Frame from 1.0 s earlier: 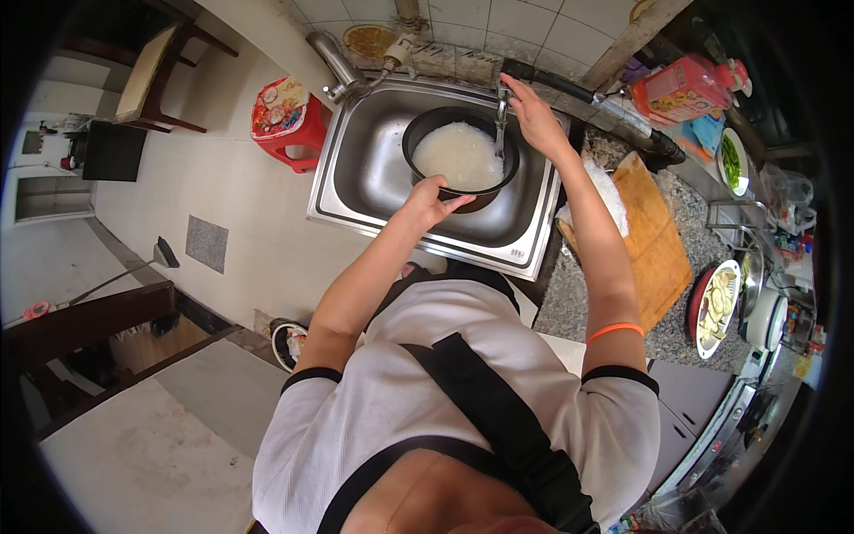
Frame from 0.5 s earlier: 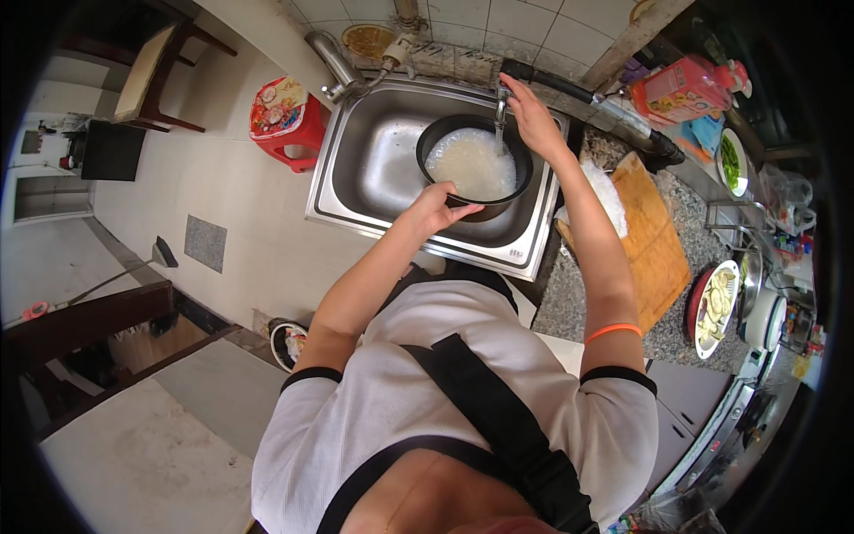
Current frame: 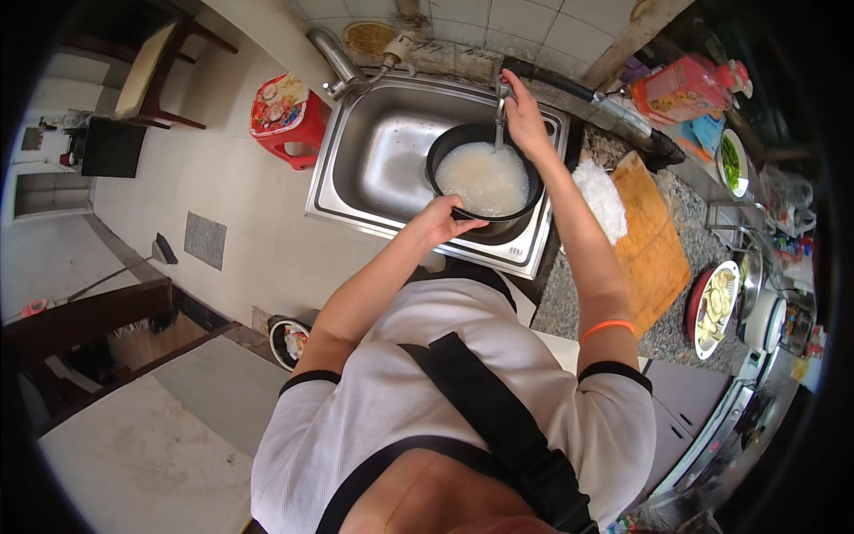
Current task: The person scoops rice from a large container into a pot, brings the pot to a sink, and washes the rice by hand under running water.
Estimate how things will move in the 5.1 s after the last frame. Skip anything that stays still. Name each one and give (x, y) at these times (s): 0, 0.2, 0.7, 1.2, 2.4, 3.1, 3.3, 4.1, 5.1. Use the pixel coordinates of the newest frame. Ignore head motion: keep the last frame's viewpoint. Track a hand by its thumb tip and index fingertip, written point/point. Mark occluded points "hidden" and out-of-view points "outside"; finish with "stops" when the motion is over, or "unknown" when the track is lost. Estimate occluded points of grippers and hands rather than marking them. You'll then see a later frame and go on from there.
black rice cooker pot: (484, 174) (463, 169) (420, 178) (394, 202) (439, 229) (425, 183) (466, 234) (487, 257) (519, 297)
white cloth: (600, 200) (600, 200) (600, 200) (600, 200) (589, 200) (471, 253) (534, 157) (509, 335) hidden
left hand: (465, 203)/(474, 200) (443, 203)/(451, 198) (385, 219)/(399, 211) (359, 241)/(371, 234) (400, 293)/(414, 280) (392, 267)/(410, 255) (400, 312)/(419, 297) (428, 322)/(441, 306) (444, 340)/(455, 321)
right hand: (504, 100)/(506, 73) (479, 100)/(514, 71) (471, 192)/(461, 173) (441, 220)/(439, 185) (607, 203)/(606, 195) (442, 279)/(480, 249) (522, 208)/(516, 164) (551, 294)/(502, 289) (564, 309)/(531, 291)

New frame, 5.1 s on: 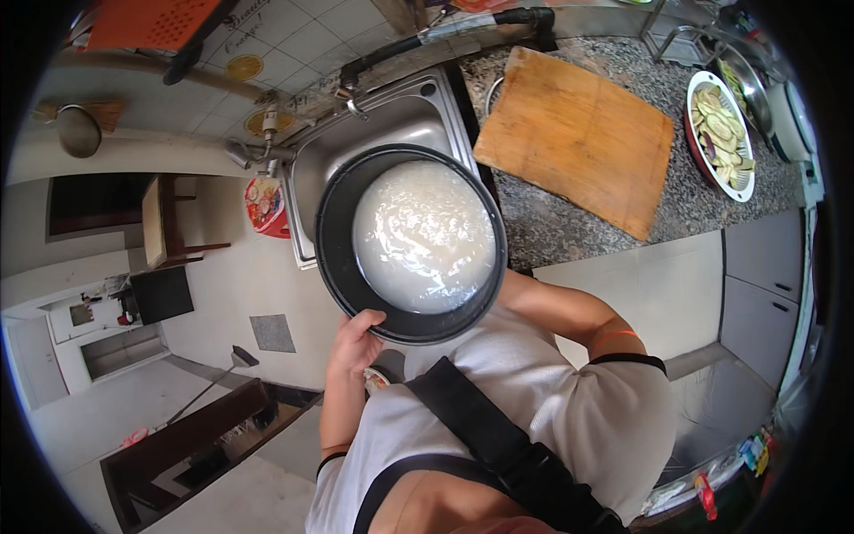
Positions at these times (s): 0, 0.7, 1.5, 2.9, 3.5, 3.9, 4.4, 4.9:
black rice cooker pot: (412, 244) (407, 247) (337, 322) (396, 151) (382, 181) (311, 273) (256, 335) (213, 344)
chrome tap handle: (346, 96) (346, 96) (346, 96) (338, 97) (328, 103) (328, 103) hidden hidden
left hand: (376, 313)/(385, 293) (396, 315)/(404, 301) (339, 364)/(345, 349) (396, 191)/(391, 180) (381, 221)/(379, 210) (321, 315)/(318, 297) (271, 361)/(272, 349) (224, 360)/(227, 354)
right hand: (438, 231)/(405, 233) (517, 140)/(518, 117) (367, 299)/(342, 262) (360, 92)/(343, 87) (352, 87)/(364, 64) (301, 223)/(309, 226) (239, 306)/(238, 305) (201, 324)/(198, 318)

